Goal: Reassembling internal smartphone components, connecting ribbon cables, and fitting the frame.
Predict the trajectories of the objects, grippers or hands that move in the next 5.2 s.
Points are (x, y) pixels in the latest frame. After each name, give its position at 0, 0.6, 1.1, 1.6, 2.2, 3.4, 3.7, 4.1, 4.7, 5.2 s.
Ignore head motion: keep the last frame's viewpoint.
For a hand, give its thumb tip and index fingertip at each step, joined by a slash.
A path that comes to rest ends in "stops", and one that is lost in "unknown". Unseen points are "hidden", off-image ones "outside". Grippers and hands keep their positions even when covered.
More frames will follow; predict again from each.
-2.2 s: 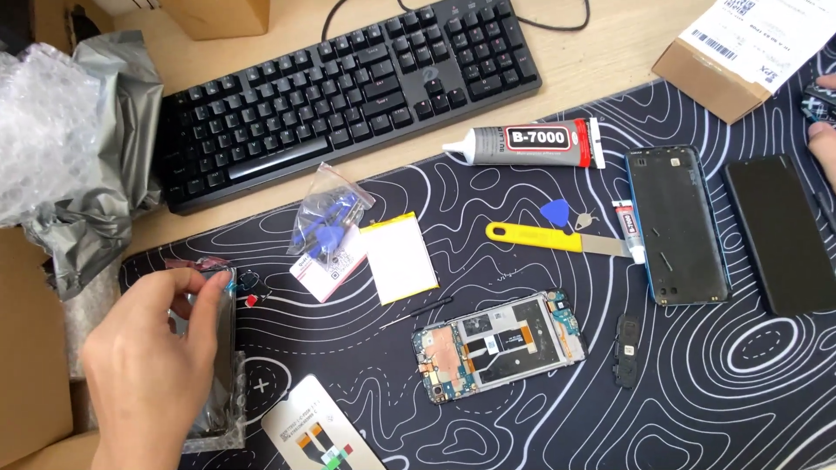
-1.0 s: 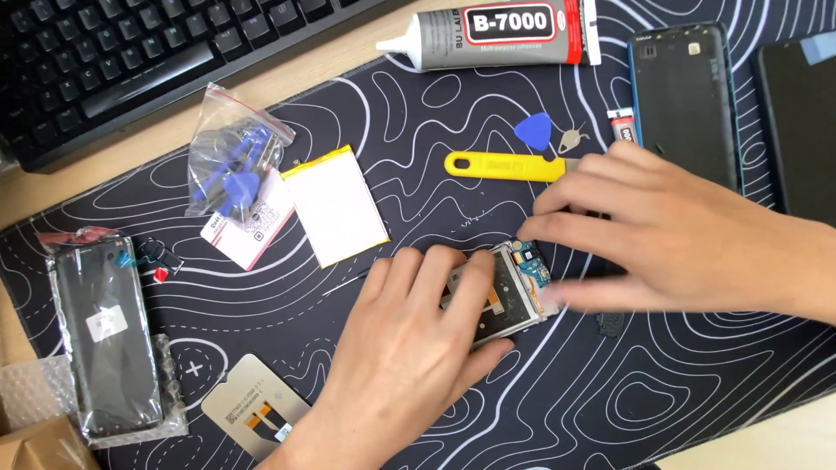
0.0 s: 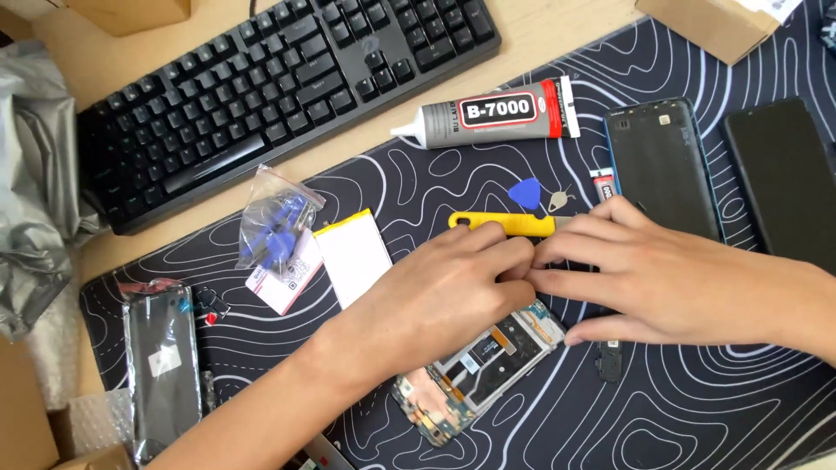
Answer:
disassembled smartphone with exposed circuit boards: (478, 368) (480, 374) (482, 379) (481, 381) (483, 381) (494, 379) (505, 354) (491, 362) (497, 348) (504, 345)
left hand: (508, 297)/(500, 305) (499, 286)/(524, 295) (489, 278)/(503, 306) (465, 296)/(481, 304) (470, 303)/(476, 313) (480, 301)/(459, 332) (514, 360)/(482, 312) (515, 397)/(458, 308) (513, 438)/(477, 303) (519, 440)/(481, 300)
right hand: (570, 346)/(534, 289) (570, 351)/(546, 297) (569, 347)/(563, 299) (561, 345)/(538, 287) (556, 341)/(536, 281) (555, 341)/(517, 275) (545, 374)/(487, 273) (532, 379)/(509, 285) (510, 372)/(478, 251) (523, 384)/(483, 253)

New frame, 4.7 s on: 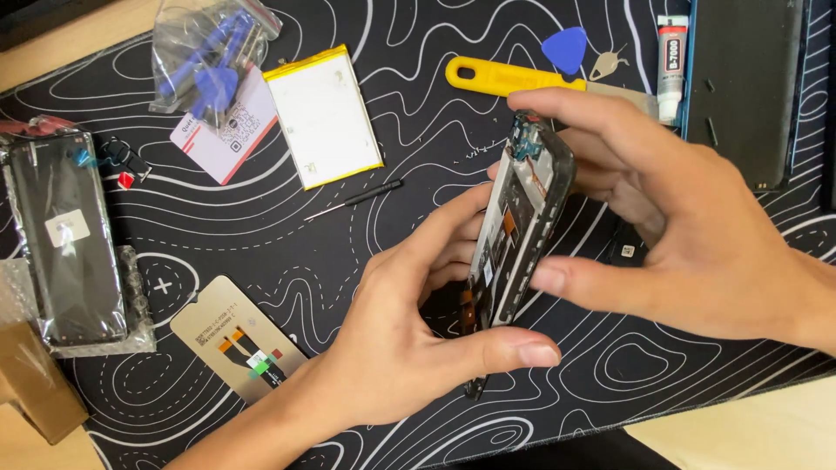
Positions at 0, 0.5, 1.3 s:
left hand: (545, 357)/(509, 179) (557, 360)/(516, 174) (541, 329)/(510, 194)
right hand: (539, 276)/(521, 102) (558, 290)/(530, 106) (542, 253)/(510, 141)

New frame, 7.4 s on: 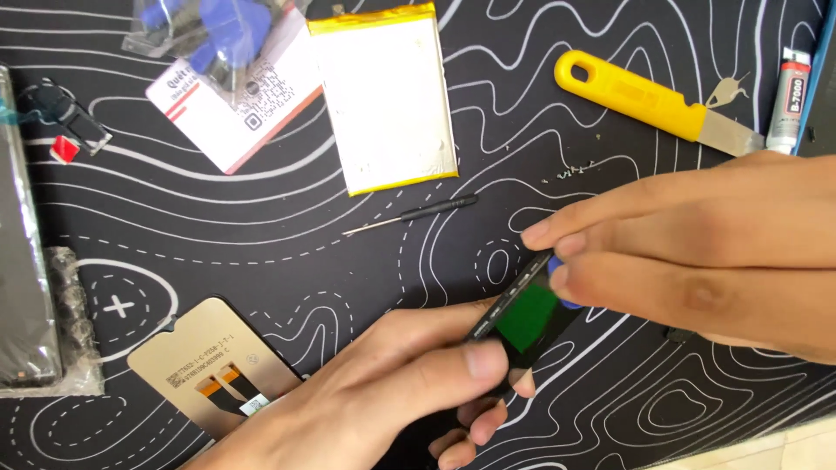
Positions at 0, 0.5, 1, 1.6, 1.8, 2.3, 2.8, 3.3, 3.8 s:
disassembled smartphone with exposed circuit boards: (509, 337) (431, 406) (378, 440) (384, 434) (421, 391) (435, 444) (466, 387) (462, 455) outside
blue triangular pry pick: hidden hidden (387, 420) (473, 365) (482, 282) (655, 189) (629, 203) stops
left hand: (510, 348)/(533, 400) (466, 288)/(497, 408) (428, 299)/(404, 402) (428, 292)/(442, 409) (422, 275)/(472, 398) (334, 459)/(516, 295) (514, 419)/(520, 315) outside/(558, 411) unknown

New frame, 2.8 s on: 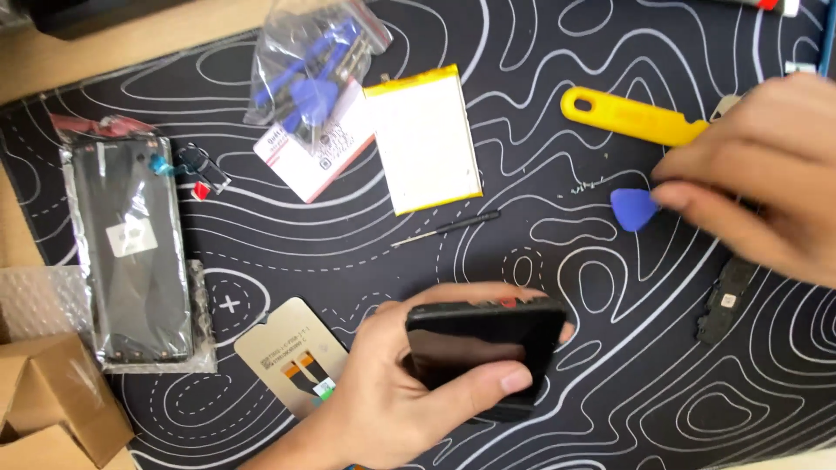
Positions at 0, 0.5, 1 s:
disassembled smartphone with exposed circuit boards: (483, 350) (474, 388) outside
left hand: (521, 372)/(527, 294) (519, 411)/(546, 356) outside/(547, 469)
right hand: (666, 205)/(656, 173) (685, 168)/(679, 103) (713, 168)/(701, 115)

